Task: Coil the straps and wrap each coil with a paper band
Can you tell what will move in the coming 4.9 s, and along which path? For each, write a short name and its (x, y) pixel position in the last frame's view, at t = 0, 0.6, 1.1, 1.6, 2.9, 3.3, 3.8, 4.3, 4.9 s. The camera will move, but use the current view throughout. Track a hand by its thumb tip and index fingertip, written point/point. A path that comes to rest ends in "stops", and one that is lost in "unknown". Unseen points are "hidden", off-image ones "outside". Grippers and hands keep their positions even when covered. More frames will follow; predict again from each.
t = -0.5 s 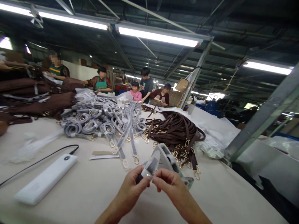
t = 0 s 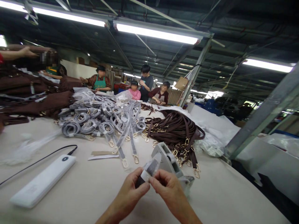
plastic-sleeved strap with gold clasps: (149, 170) (149, 176) (148, 175) (149, 174) (147, 185) (147, 184) (147, 175) (140, 161) (137, 118)
left hand: (153, 182)/(150, 181) (147, 175)/(148, 185) (149, 181)/(151, 189) (149, 185)/(147, 198) (139, 192)/(148, 185) (143, 184)/(142, 188) (140, 183)/(144, 187) (128, 174)/(134, 176) (109, 170)/(112, 174)
right hand: (149, 178)/(155, 187) (148, 183)/(149, 180) (146, 184)/(148, 185) (152, 183)/(147, 181) (153, 186)/(149, 183) (149, 185)/(145, 182) (144, 177)/(142, 175) (139, 165)/(136, 161) (141, 110)/(143, 114)

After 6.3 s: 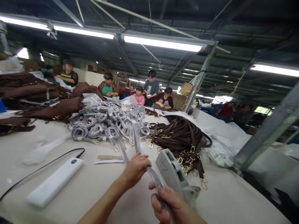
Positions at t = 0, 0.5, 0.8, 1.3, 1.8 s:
plastic-sleeved strap with gold clasps: (149, 169) (155, 181) (159, 186) (169, 205) (169, 207)
left hand: (147, 166)/(153, 169) (150, 171)/(151, 175) (155, 179)/(161, 177) (164, 198)/(169, 199) (170, 202)/(160, 207)
right hand: (160, 186)/(151, 187) (171, 210)/(159, 211) (173, 213)/outside (180, 220)/outside (174, 218)/(166, 207)

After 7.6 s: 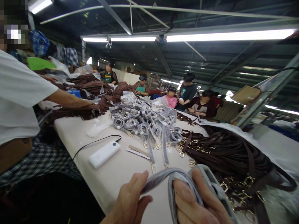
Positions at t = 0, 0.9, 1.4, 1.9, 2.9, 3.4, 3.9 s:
plastic-sleeved strap with gold clasps: (175, 179) (162, 163) (164, 178) (167, 193) (153, 201) (144, 187) (167, 193)
left hand: (146, 195)/(147, 173) (139, 203)/outside (134, 197)/(135, 199) (148, 208)/(150, 180) (137, 204)/outside (148, 216)/(156, 197) (161, 186)/(161, 199)
right hand: (191, 169)/(190, 204) (158, 171)/(148, 159) unknown

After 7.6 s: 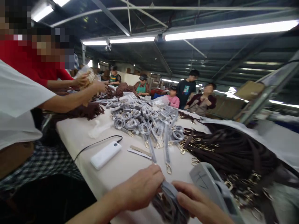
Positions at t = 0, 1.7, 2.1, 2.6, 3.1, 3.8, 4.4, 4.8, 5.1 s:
plastic-sleeved strap with gold clasps: (169, 202) (158, 186) (161, 155) (143, 159) (130, 158) (132, 158) (134, 160) (144, 160) (150, 158)
brown paper band: (140, 151) (140, 151) (140, 151) (140, 151) (140, 151) (145, 149) (165, 155) (166, 169) (164, 164)

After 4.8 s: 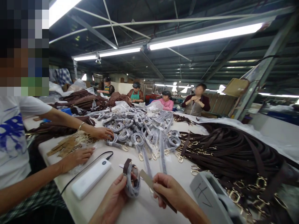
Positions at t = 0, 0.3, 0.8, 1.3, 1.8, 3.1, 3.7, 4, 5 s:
plastic-sleeved strap with gold clasps: (132, 180) (139, 176) (144, 181) (148, 174) (143, 172) (131, 167) (132, 167) (134, 163) (148, 180)
brown paper band: (156, 190) (154, 184) (153, 186) (156, 189) hidden (149, 183) (156, 174) (158, 179) (150, 185)
white paper band: (122, 167) (122, 167) (122, 167) (122, 167) (122, 167) (144, 183) (147, 185) stops
left hand: (128, 175)/(133, 175) (139, 174)/(142, 173) (146, 182)/(150, 180) (149, 181)/(149, 183) (147, 181)/(145, 183) (131, 161)/(132, 162) (132, 161)/(133, 161) (135, 162)/(137, 160) (150, 183)/(151, 186)
right hand: (152, 185)/(154, 187) (158, 184)/(158, 190) (153, 186)/(153, 192) (155, 190)/(155, 182) (155, 210)/(152, 194) (160, 193)/(159, 199) (164, 180)/(164, 186) (157, 178)/(159, 179) (149, 185)/(153, 190)

